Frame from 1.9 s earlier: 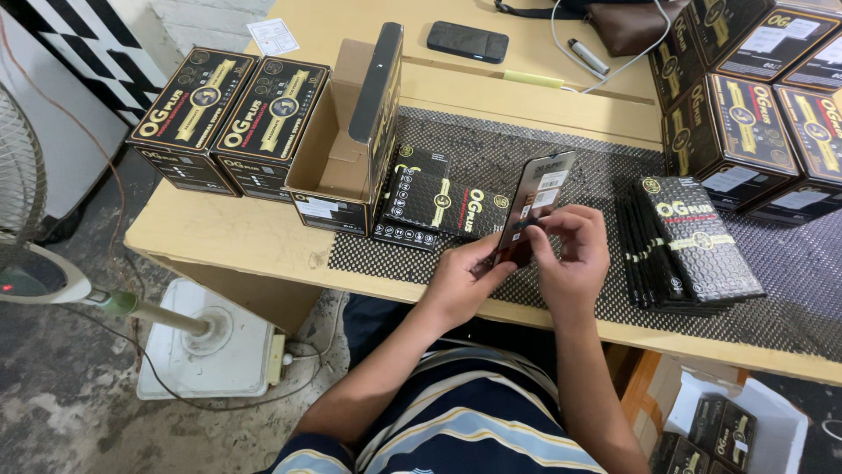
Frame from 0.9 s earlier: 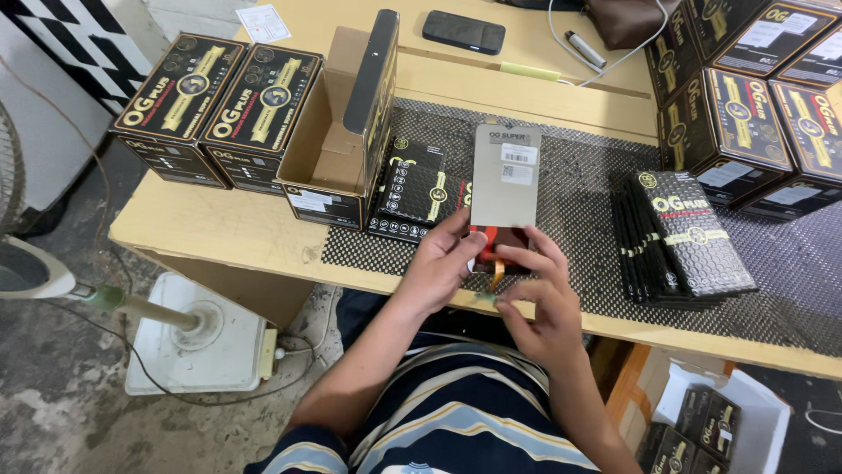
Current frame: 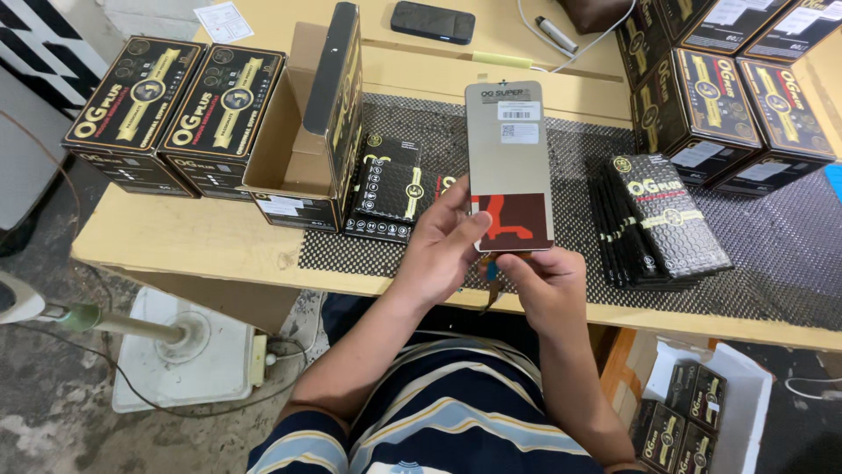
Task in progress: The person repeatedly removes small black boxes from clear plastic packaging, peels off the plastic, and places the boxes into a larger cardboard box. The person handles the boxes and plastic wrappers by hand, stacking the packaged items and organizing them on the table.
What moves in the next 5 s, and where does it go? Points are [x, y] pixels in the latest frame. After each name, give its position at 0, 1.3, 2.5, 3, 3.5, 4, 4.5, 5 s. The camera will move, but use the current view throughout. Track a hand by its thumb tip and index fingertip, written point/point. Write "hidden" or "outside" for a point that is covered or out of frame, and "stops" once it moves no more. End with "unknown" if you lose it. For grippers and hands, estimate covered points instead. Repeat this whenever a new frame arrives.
phone display with orange flex cable: [509, 166] [491, 89] [476, 90] [517, 225] [514, 226] [495, 208] [478, 196] [512, 218]
left hand: [486, 225]/[490, 177] [483, 147]/[479, 91] [465, 146]/[461, 102] [519, 270]/[510, 211] [510, 296]/[493, 221] [504, 285]/[485, 211] [473, 246]/[469, 196] [512, 239]/[513, 238]
right hand: [493, 259]/[497, 246] [497, 277]/[508, 241] [512, 307]/[507, 309] [518, 186]/[511, 180] [517, 219]/[544, 161] [545, 235]/[576, 200] [495, 284]/[498, 258] [488, 279]/[521, 208]

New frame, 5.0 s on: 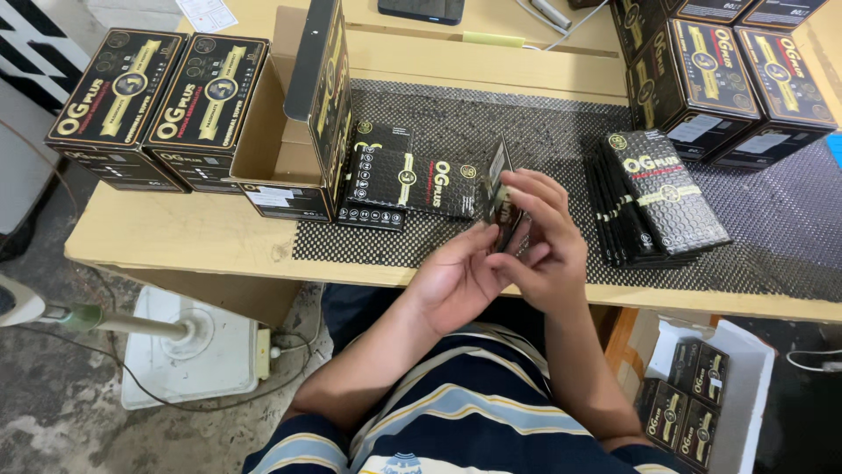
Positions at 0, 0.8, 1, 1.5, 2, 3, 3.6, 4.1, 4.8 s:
phone display with orange flex cable: [501, 200] [512, 200] [532, 228] [538, 257] [527, 267] [540, 184] [513, 191] [532, 203] [534, 214]
left hand: [502, 222]/[503, 220] [506, 266]/[531, 212] [517, 299]/[546, 243] [506, 306]/[546, 260] [512, 325]/[534, 218] [502, 252]/[488, 156] [530, 288]/[537, 265] [526, 289]/[532, 282] [498, 229]/[506, 214]
right hand: [478, 263]/[509, 190] [518, 262]/[506, 250] [538, 247]/[539, 220] [536, 293]/[575, 219] [501, 318]/[547, 278] [562, 199]/[560, 183] [510, 188]/[484, 164] [526, 198]/[509, 139] [536, 211]/[530, 143]

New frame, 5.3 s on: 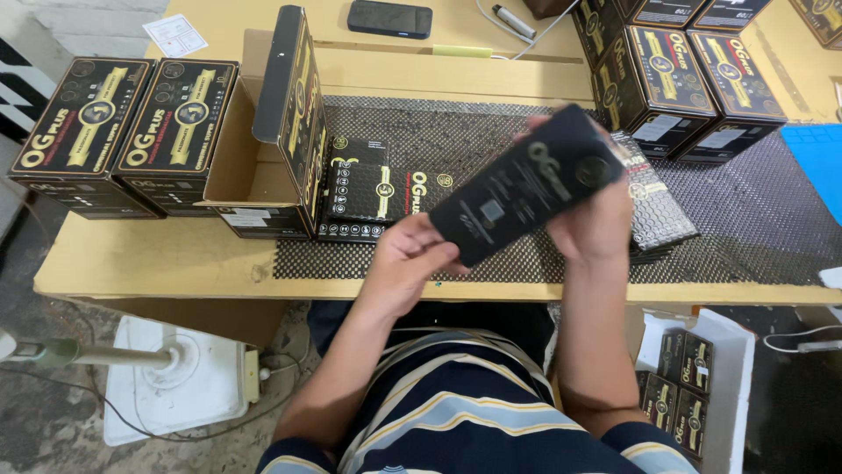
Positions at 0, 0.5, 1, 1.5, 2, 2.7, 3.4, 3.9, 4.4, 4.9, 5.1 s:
phone display with orange flex cable: [526, 186] [492, 181] [474, 155] [500, 160] [509, 178] [504, 226] [515, 202] [505, 181] [519, 193] [524, 257] [522, 242]
clear printed protective film: [526, 186] [494, 181] [496, 269] [497, 227] [491, 243] [504, 231] [514, 199] [523, 134] [522, 147] [550, 199] [536, 242]
left hand: [456, 249]/[452, 226] [458, 257]/[450, 224] [424, 242]/[413, 221] [417, 194]/[417, 158] [417, 195]/[418, 159] [416, 211]/[431, 200] [423, 194]/[440, 183] [422, 140]/[396, 191] [418, 148]/[425, 163] [455, 250]/[470, 234] [446, 232]/[457, 218]
right hand: [582, 156]/[564, 114] [563, 128]/[573, 135] [576, 289]/[576, 286] [587, 227]/[587, 233] [591, 263]/[594, 259] [595, 254]/[604, 237] [627, 195]/[624, 190] [623, 131]/[617, 133] [655, 155]/[651, 154] [644, 146]/[651, 138] [636, 264]/[635, 269]

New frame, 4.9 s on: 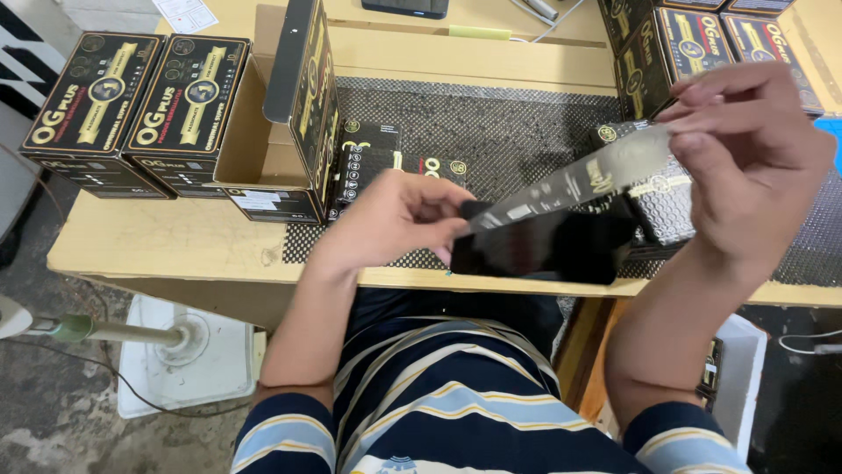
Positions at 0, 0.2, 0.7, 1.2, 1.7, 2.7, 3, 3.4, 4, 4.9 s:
phone display with orange flex cable: [542, 245] [540, 230] [536, 160] [523, 158] [503, 144] [495, 144] [504, 145] [504, 145] [514, 153] [522, 159]
clear printed protective film: [572, 184] [555, 230] [536, 160] [525, 158] [503, 144] [495, 144] [504, 145] [504, 145] [514, 153] [522, 159]
left hand: [470, 236]/[487, 220] [460, 217]/[473, 203] [471, 207]/[477, 184] [440, 222]/[444, 201] [449, 212]/[445, 195] [439, 212]/[434, 191] [450, 217]/[450, 186] [454, 219]/[453, 186] [461, 221]/[461, 190] [462, 226]/[463, 197]
right hand: [678, 129]/[686, 122] [660, 255]/[660, 260] [506, 275]/[509, 213] [694, 131]/[676, 91] [512, 173]/[504, 182] [479, 214]/[489, 183] [482, 195]/[489, 184] [485, 192]/[490, 173] [494, 187]/[498, 164] [543, 158]/[524, 140]

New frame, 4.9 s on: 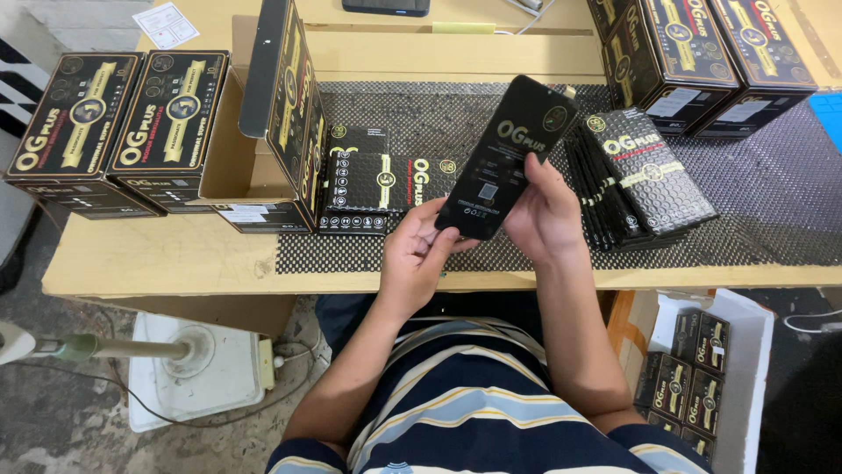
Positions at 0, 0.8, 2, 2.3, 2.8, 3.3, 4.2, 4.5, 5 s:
phone display with orange flex cable: [508, 159] [498, 154] [491, 164] [486, 159] [434, 141] [546, 166] [587, 176] hidden hidden
black OG Plus bubble pouch: [391, 182] [391, 182] [391, 182] [391, 182] [391, 182] [391, 182] [490, 225] [529, 201] [657, 143]
clear printed protective film: [508, 159] [498, 154] [491, 164] [486, 159] [434, 141] [546, 166] [587, 176] hidden hidden
left hand: [452, 230]/[451, 201] [448, 228]/[444, 197] [450, 223]/[448, 193] [430, 213]/[448, 200] [429, 216]/[423, 193] [473, 212]/[483, 175] [487, 275]/[492, 169] [542, 248]/[510, 121] [654, 249]/[626, 165]
right hand: [530, 156]/[509, 139] [505, 162]/[495, 148] [498, 188]/[507, 153] [488, 179]/[487, 153] [473, 211]/[457, 194] [558, 206]/[562, 177] [568, 215]/[633, 158] [531, 268]/[580, 182] [683, 148]/[698, 125]

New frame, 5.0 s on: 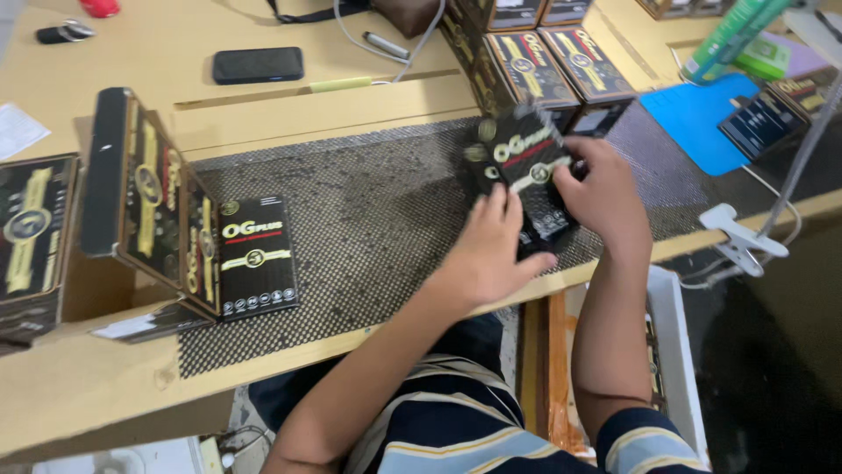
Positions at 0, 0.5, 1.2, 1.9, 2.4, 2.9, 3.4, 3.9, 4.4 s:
black OG Plus bubble pouch: [529, 169] [518, 186] stops
black OG Plus bubble pouch: [257, 255] [243, 245] [340, 272] [311, 252] [263, 262] stops
phone display with orange flex cable: hidden hidden hidden [479, 240] [371, 206] [386, 204] [320, 178] [340, 160] [329, 151]
left hand: [552, 260]/[512, 189] [345, 264]/[279, 228] [341, 318]/[331, 225] [324, 316]/[316, 228] [385, 280]/[376, 243] [390, 274]/[390, 235] [328, 241]/[337, 217] [368, 273]/[356, 239] [328, 214]/[351, 213]

